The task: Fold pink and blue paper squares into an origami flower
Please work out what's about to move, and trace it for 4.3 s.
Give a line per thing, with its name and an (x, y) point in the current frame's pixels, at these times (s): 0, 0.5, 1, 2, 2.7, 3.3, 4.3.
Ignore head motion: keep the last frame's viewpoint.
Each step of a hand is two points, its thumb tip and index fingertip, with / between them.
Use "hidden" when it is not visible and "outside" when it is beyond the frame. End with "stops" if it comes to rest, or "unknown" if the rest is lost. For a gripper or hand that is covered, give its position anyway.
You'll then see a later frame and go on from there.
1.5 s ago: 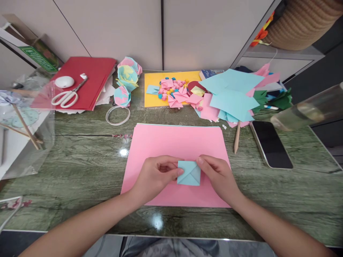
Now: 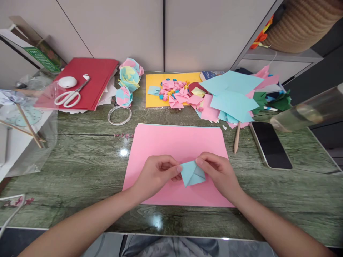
right hand: (197, 160)/(200, 171) (190, 171)/(192, 174) (189, 177)/(190, 179) (188, 182)/(193, 187) (189, 176)/(188, 177) (189, 172)/(188, 174) (189, 180)/(190, 182)

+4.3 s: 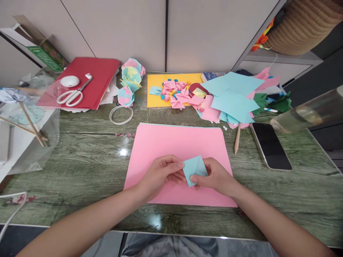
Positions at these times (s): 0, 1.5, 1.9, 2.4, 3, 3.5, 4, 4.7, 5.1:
folded light blue paper square: (195, 171) (192, 163) (192, 166) (192, 175) (189, 179) (188, 182) (189, 175) (190, 170) (193, 166)
left hand: (184, 163)/(183, 169) (178, 159)/(178, 163) (181, 161)/(180, 165) (185, 169)/(184, 172) (187, 183)/(183, 181) (189, 182)/(187, 182) (189, 177)/(186, 177) (185, 170)/(186, 172) (183, 166)/(184, 169)
right hand: (190, 180)/(192, 182) (189, 175)/(196, 177) (190, 172)/(193, 170) (188, 174)/(199, 179) (188, 174)/(201, 180) (191, 170)/(203, 179) (194, 164)/(205, 174) (191, 170)/(194, 175) (193, 167)/(192, 169)

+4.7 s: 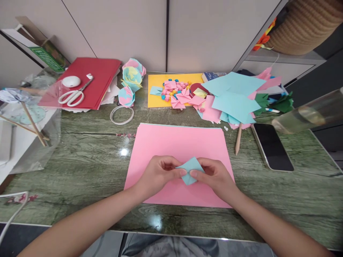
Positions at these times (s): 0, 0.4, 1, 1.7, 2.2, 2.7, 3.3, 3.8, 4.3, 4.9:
folded light blue paper square: (190, 171) (194, 166) (190, 169) (186, 169) (182, 162) (182, 162) (186, 168) (187, 166) (186, 167) (181, 171)
left hand: (186, 171)/(186, 172) (183, 167)/(184, 169) (186, 171)/(186, 172) (185, 168)/(182, 174) (179, 159)/(178, 166) (180, 159)/(179, 166) (185, 167)/(183, 172) (180, 165)/(187, 167) (178, 167)/(186, 169) (186, 171)/(182, 174)
right hand: (191, 171)/(194, 176) (193, 168)/(193, 170) (190, 171)/(194, 175) (192, 172)/(197, 177) (199, 164)/(201, 170) (197, 164)/(195, 164) (192, 175)/(190, 169) (195, 164)/(192, 163) (193, 166)/(191, 165) (191, 169)/(187, 169)

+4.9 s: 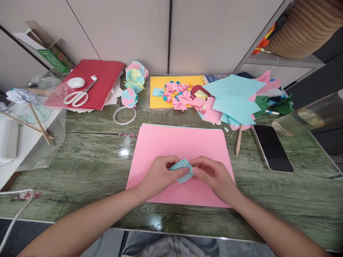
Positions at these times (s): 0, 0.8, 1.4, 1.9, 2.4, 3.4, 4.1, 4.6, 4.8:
folded light blue paper square: (183, 170) (183, 171) (190, 174) (191, 175) (192, 172) stops
left hand: (188, 170)/(183, 173) (188, 167)/(184, 173) (186, 169)/(180, 182) (191, 173)/(188, 168) (187, 168)/(187, 164) (187, 168)/(187, 164) (186, 167)/(185, 163) (185, 168)/(186, 164) (185, 169)/(186, 166)
right hand: (193, 168)/(188, 168) (195, 174)/(187, 166) (193, 169)/(197, 170) (192, 171)/(194, 163) (192, 170)/(193, 167) (192, 168)/(194, 167) (195, 166)/(197, 167) (200, 162)/(197, 169) (200, 162)/(198, 170)

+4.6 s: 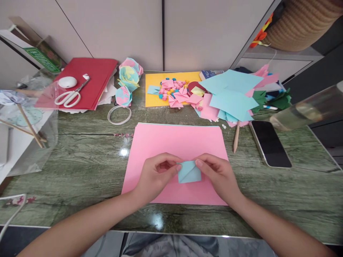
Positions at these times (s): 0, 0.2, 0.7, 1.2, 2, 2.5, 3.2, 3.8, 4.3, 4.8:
right hand: (196, 161)/(194, 168) (196, 161)/(195, 169) (188, 169)/(190, 174) (186, 177)/(184, 176) (183, 181)/(184, 185) (183, 184)/(186, 184) (189, 168)/(190, 168) (187, 167)/(193, 171) (188, 168)/(193, 172) (186, 172)/(185, 173)

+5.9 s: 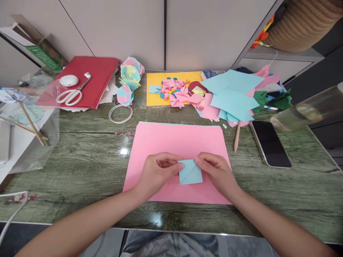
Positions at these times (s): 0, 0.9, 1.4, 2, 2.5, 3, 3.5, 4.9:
folded light blue paper square: (190, 171) (191, 167) (191, 166) (190, 164) (189, 168) (189, 174) (190, 168) (191, 173)
right hand: (196, 158)/(202, 170) (188, 171)/(186, 171) (186, 175)/(184, 175) (185, 179)/(186, 185) (187, 173)/(188, 172) (191, 165)/(195, 170) (198, 156)/(190, 162) (187, 170)/(186, 155)

